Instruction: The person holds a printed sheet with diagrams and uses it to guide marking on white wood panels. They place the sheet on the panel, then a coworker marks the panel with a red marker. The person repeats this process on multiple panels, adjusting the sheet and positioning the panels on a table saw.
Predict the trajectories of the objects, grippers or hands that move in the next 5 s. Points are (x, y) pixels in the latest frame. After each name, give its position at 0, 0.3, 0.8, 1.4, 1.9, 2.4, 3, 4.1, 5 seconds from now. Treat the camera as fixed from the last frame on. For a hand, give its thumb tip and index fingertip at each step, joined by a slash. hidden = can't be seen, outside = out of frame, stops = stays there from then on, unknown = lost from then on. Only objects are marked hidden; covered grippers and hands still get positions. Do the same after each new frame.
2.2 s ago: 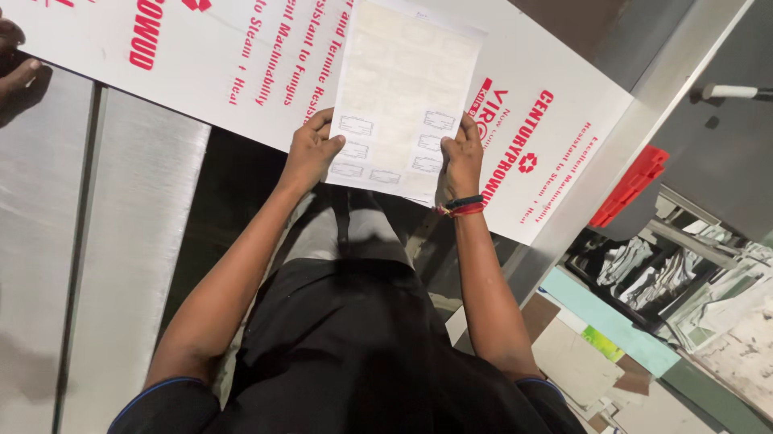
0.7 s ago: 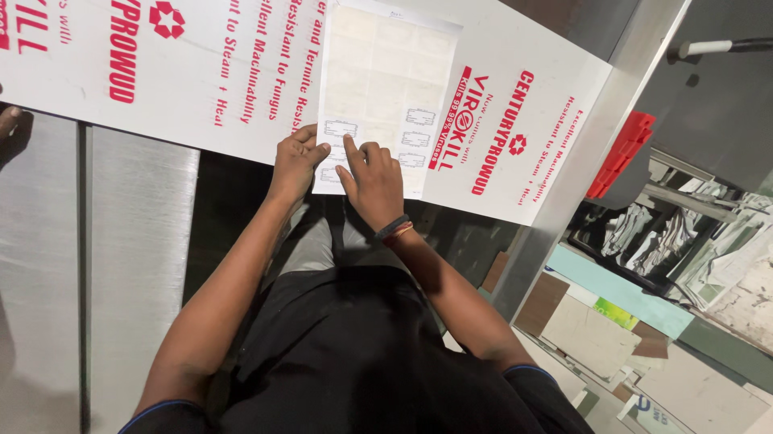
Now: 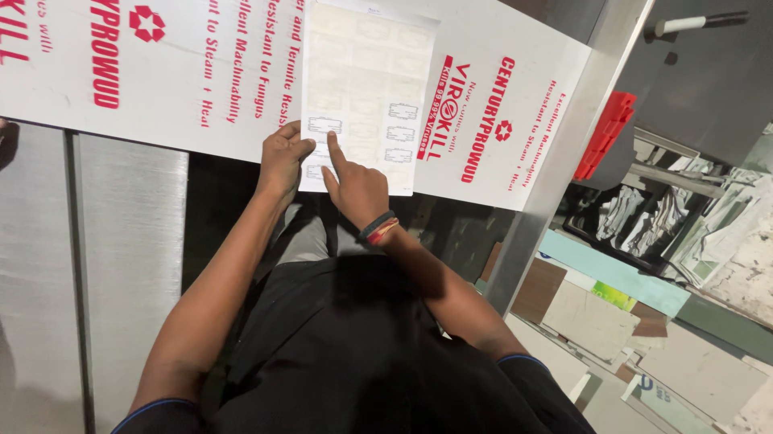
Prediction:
printed label sheet: (366, 99) (363, 99) (370, 93) (365, 91) (367, 92) (366, 86) (360, 89) (360, 94) (304, 102)
small white sticker label: (325, 124) (322, 125) (326, 124) (323, 122) (324, 121) (319, 120) (312, 130) hidden (456, 105)
small white sticker label: hidden hidden hidden (326, 146) (325, 145) hidden hidden hidden (273, 155)
small white sticker label: (315, 172) (312, 172) (320, 170) (323, 169) (322, 168) (320, 167) (319, 167) (318, 171) (273, 176)
left hand: (313, 143)/(316, 124) (311, 144)/(314, 125) (316, 143)/(320, 125) (315, 145)/(320, 122) (314, 143)/(319, 125) (313, 142)/(316, 128) (314, 137)/(321, 139) (308, 145)/(312, 137) (252, 137)/(253, 148)
right hand: (322, 169)/(331, 131) (319, 170)/(329, 132) (328, 167)/(331, 142) (375, 130)/(377, 117) (370, 143)/(369, 136) (317, 144)/(323, 125) (312, 140)/(317, 128) (314, 145)/(316, 138) (470, 113)/(460, 111)

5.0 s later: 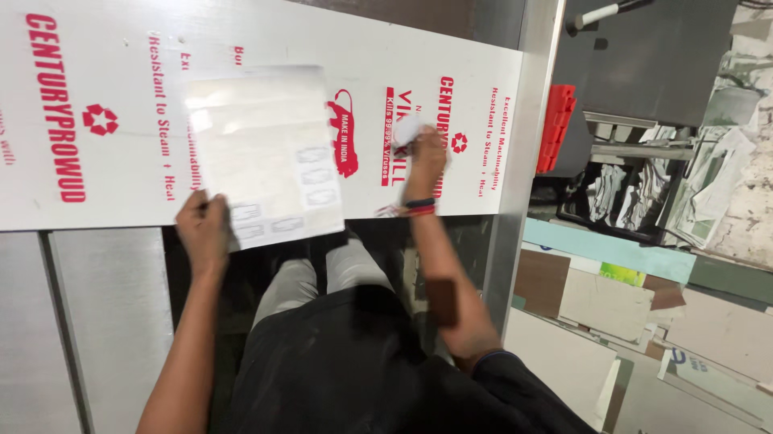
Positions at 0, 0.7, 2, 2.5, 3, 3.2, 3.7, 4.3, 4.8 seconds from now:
printed label sheet: (266, 157) (215, 159) (223, 157) (227, 156) (246, 149) (245, 148) (250, 154) (249, 150) (247, 147)
small white sticker label: (407, 130) (336, 78) (378, 117) stops
small white sticker label: (245, 212) (214, 227) (216, 222) (220, 218) (224, 216) (223, 216) (234, 222) (235, 227) (229, 229)
small white sticker label: (249, 231) (223, 247) (226, 241) (229, 235) (237, 233) (235, 234) hidden hidden hidden
left hand: (222, 200)/(225, 210) (184, 219)/(183, 236) (186, 212)/(187, 230) (193, 210)/(193, 223) (203, 199)/(203, 216) (197, 199)/(205, 211) (239, 244)/(226, 214) (248, 237)/(202, 205) (250, 231)/(185, 200)
right hand: (425, 134)/(416, 134) (358, 82)/(360, 62) (354, 141)/(394, 99) (347, 150)/(384, 101) (341, 170)/(359, 123) (290, 217)/(291, 183) (249, 235)/(250, 208) (240, 236)/(239, 216) (245, 228)/(234, 216)

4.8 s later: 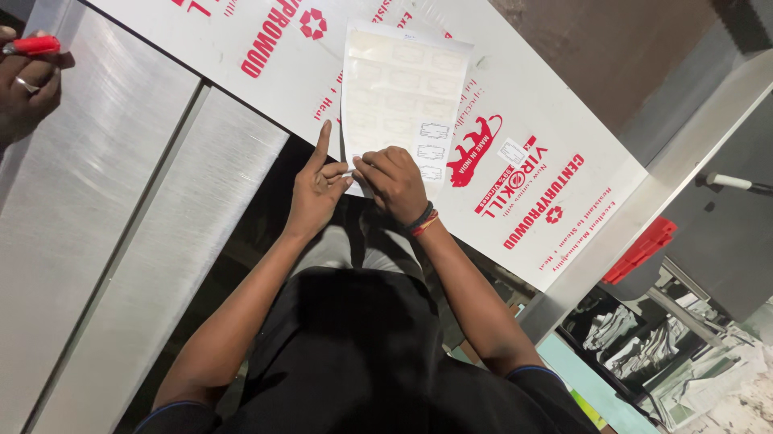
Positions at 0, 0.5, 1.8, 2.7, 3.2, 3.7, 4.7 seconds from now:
printed label sheet: (402, 111) (404, 117) (266, 168) (266, 145) (272, 133) (273, 137) (511, 337)
white panel with red print: (386, 96) (386, 96) (386, 96) (386, 96) (386, 96) (386, 96) (395, 38)
small white sticker label: (355, 168) hidden outside outside outside outside hidden
small white sticker label: hidden hidden hidden (242, 185) (244, 183) (246, 184) (435, 330)
left hand: (352, 179)/(324, 122) (352, 185)/(337, 133) (224, 169)/(213, 139) (213, 161)/(201, 124) (210, 158)/(201, 124) (209, 155)/(201, 122) (445, 227)/(459, 180)
right hand: (356, 174)/(357, 159) (361, 170)/(361, 163) outside outside (219, 7)/outside outside (495, 395)/(510, 386)

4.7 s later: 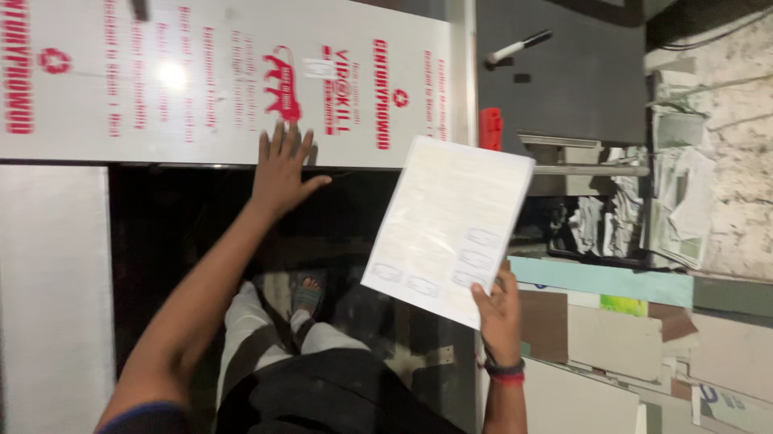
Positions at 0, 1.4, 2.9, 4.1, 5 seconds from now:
printed label sheet: (449, 229) (462, 12) (403, 68) (333, 120) (342, 158)
white panel with red print: (205, 82) outside hidden hidden hidden
small white sticker label: (386, 272) hidden (347, 170) (290, 222) (299, 250)
left hand: (327, 180)/(308, 135) outside (340, 160)/(335, 122) (282, 209)/(277, 162) (265, 266)/(290, 186)
right hand: (473, 287)/(482, 270) (473, 34)/(490, 33) (463, 162)/(471, 126) (414, 186)/(410, 142) (412, 217)/(412, 174)

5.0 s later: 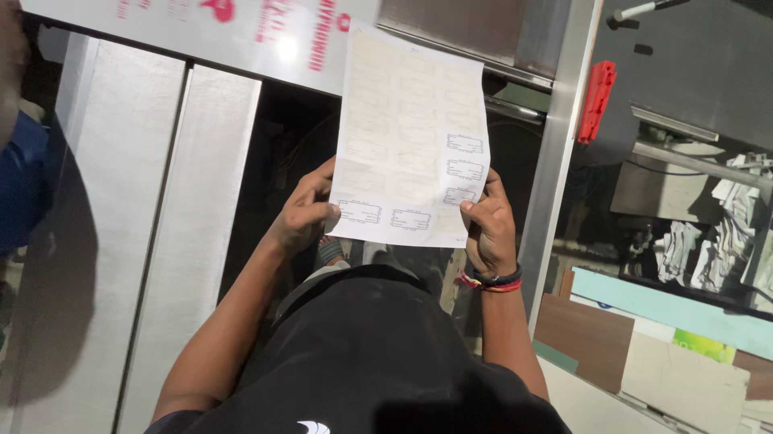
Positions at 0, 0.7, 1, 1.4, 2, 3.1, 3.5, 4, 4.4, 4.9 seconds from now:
printed label sheet: (411, 139) (384, 207) (323, 199) (260, 219) (233, 214) (134, 159) (191, 210) (189, 226) (191, 216) (189, 206)
small white sticker label: (359, 212) (352, 231) (296, 208) (230, 208) (207, 204) (121, 122) outside outside outside outside
left hand: (330, 217)/(361, 156) (347, 249)/(356, 211) (285, 222)/(302, 206) (246, 222)/(257, 218) (225, 221)/(246, 219) (150, 164)/(150, 151) (152, 247)/(154, 240) (163, 269)/(164, 266) (166, 260)/(154, 254) (159, 253)/(148, 247)
right hand: (463, 203)/(472, 165) (438, 231)/(441, 204) (384, 212)/(403, 181) (247, 236)/(259, 205) (190, 231)/(214, 201) (151, 112)/(152, 120) outside (108, 29)/outside (101, 53)/outside (104, 41)/outside

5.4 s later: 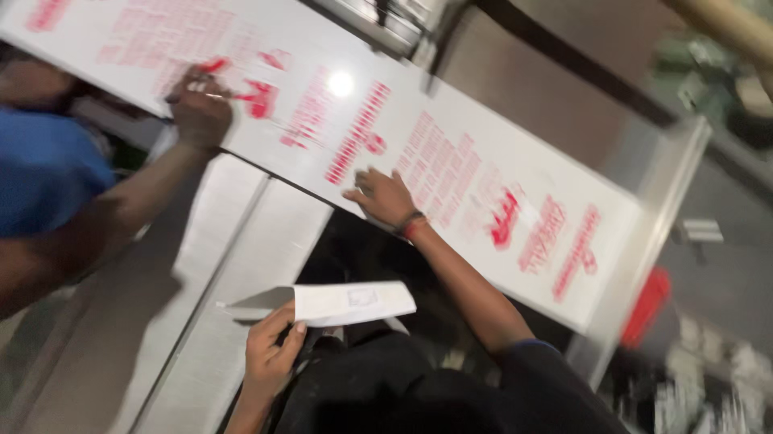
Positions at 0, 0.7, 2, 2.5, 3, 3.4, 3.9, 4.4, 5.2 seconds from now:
printed label sheet: (338, 303) outside hidden hidden (613, 307) (564, 309) (470, 333) (468, 351) (491, 349)
white panel with red print: (326, 121) (438, 164) outside outside outside hidden hidden hidden hidden
left hand: (303, 319)/(306, 305) (479, 296)/(490, 265) outside (577, 127)/(571, 99) (478, 237)/(468, 243) (507, 266)/(497, 279) (437, 307)/(428, 299) (433, 336)/(426, 328) (445, 340)/(440, 328)
right hand: (349, 194)/(359, 182) outside unknown

